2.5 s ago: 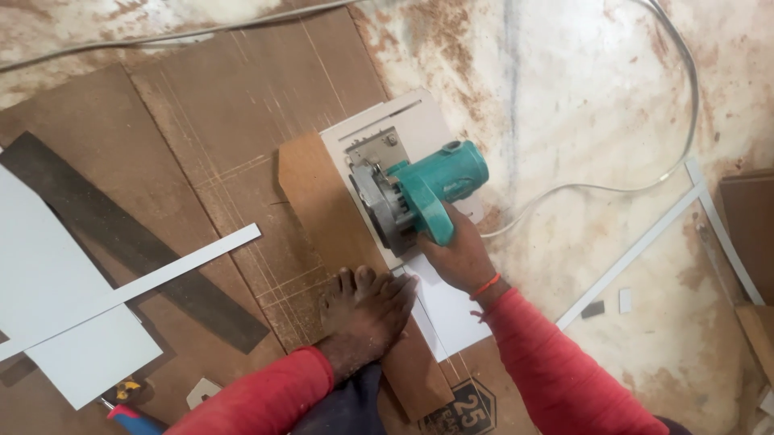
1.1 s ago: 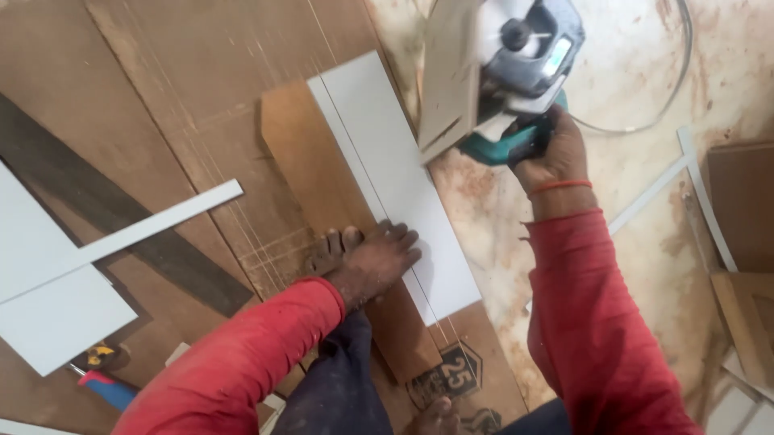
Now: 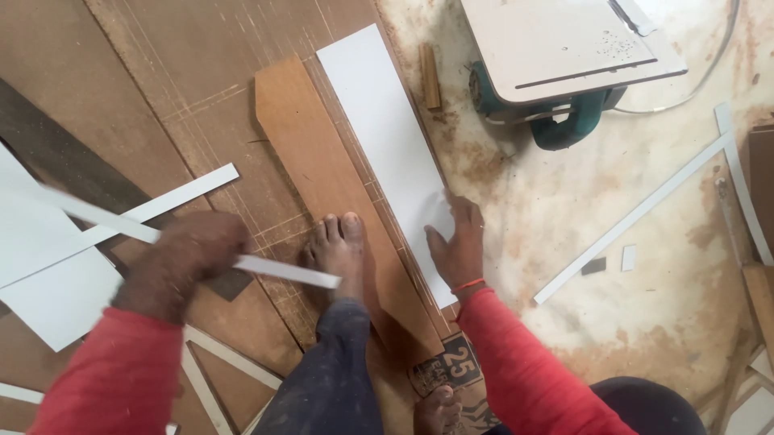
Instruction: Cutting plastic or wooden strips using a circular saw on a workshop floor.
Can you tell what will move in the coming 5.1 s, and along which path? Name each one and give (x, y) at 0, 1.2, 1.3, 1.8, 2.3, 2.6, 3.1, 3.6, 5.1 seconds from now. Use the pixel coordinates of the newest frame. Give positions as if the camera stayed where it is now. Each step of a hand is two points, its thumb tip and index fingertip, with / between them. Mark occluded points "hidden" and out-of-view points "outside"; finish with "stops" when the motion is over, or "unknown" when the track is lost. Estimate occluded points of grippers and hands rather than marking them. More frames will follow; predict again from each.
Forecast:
teal circular saw with base plate: (562, 66) (562, 66) (562, 66) (568, 43) (572, 175) (518, 296) (501, 309) (485, 297) (418, 133)
white laminate panel: (394, 163) (387, 168) (389, 166) (397, 158) (398, 162) (394, 163) (393, 160) (391, 158) (439, 257)
narrow white laminate strip: (187, 239) (114, 248) stops
left hand: (240, 258)/(243, 263) (369, 169)/(385, 98) (359, 150)/(361, 66) (356, 128)/(333, 55) (324, 134)/(343, 62) (327, 136)/(343, 63) (327, 135)/(344, 62) (326, 133)/(340, 61) (410, 260)/(408, 242)
right hand: (429, 231)/(442, 198) (419, 235)/(438, 196) (422, 233)/(439, 195) (582, 94)/(576, 86) (635, 183)/(630, 181) (555, 353)/(558, 335) (515, 379)/(520, 371) (501, 363)/(501, 348) (436, 191)/(438, 183)

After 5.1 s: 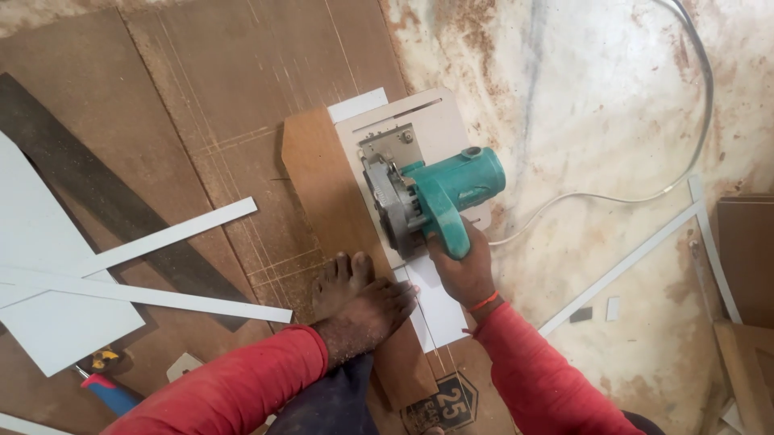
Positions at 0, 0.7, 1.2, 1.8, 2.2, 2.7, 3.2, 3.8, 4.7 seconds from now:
teal circular saw with base plate: (420, 187) (374, 37) (502, 77) (528, 132) stops
white laminate panel: (433, 302) (398, 212) (399, 212) (416, 221) (370, 170) (378, 180) (382, 179) (392, 179) (388, 215)
narrow white laminate strip: (421, 329) (377, 215) (377, 221) (322, 195) (173, 256) (96, 276) (114, 276) stops
left hand: (404, 303)/(402, 284) (402, 308)/(404, 295) (417, 297)/(416, 293) (413, 337)/(426, 321) (307, 305)/(324, 290) (204, 299)/(200, 294) (407, 314)/(404, 322) (408, 316)/(400, 320) (337, 211)/(380, 148)
right hand: (432, 238)/(433, 231) (370, 71)/(376, 79) (560, 92)/(557, 100) (509, 216)/(490, 216) (402, 281)/(414, 266) (437, 292)/(437, 268) (437, 273)/(433, 245) (439, 269)/(434, 243) (450, 327)/(452, 308)

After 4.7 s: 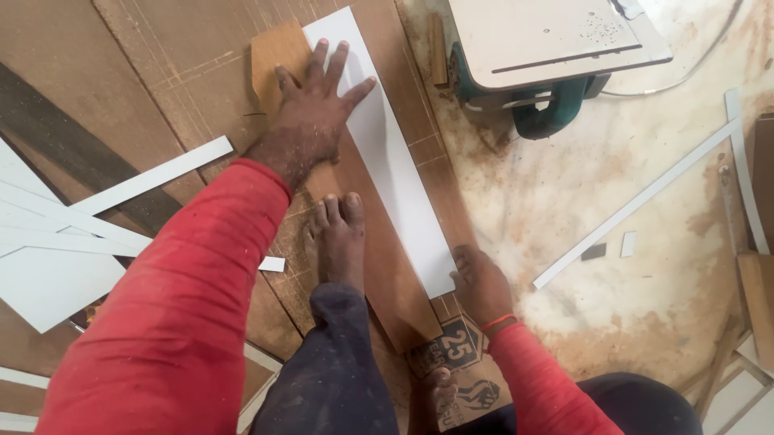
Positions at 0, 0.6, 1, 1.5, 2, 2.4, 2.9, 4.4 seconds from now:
teal circular saw with base plate: (544, 54) (544, 47) (573, 112) (499, 312) (489, 314) (485, 317) (490, 300) (442, 150)
white laminate panel: (387, 157) (383, 156) (382, 158) (379, 158) (384, 161) (382, 159) (388, 164) (343, 50)
left hand: (331, 153)/(375, 79) (327, 154)/(380, 86) (325, 157)/(380, 89) (329, 158)/(380, 89) (334, 161)/(383, 91) (334, 160)/(383, 87) (333, 163)/(384, 89) (394, 307)/(411, 291)
right hand: (454, 273)/(457, 255) (554, 96)/(542, 89) (655, 148)/(635, 147) (521, 374)/(528, 361) (503, 386)/(504, 362) (498, 383)/(497, 359) (494, 367)/(496, 332) (452, 229)/(450, 193)

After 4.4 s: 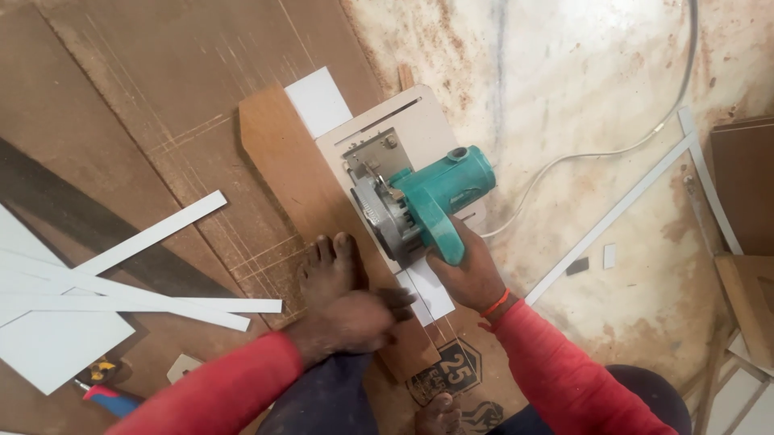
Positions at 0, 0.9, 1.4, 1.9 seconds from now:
teal circular saw with base plate: (408, 187) (370, 112) (339, 36) (447, 47)
white laminate panel: (321, 106) (401, 243) (380, 202) (376, 188)
left hand: (388, 338)/(403, 321) (392, 307)/(406, 295) (404, 298)/(410, 288) (413, 295)/(409, 294)
right hand: (433, 256)/(428, 223) (388, 167)/(386, 136) (338, 63)/(345, 41) (500, 31)/(493, 49)

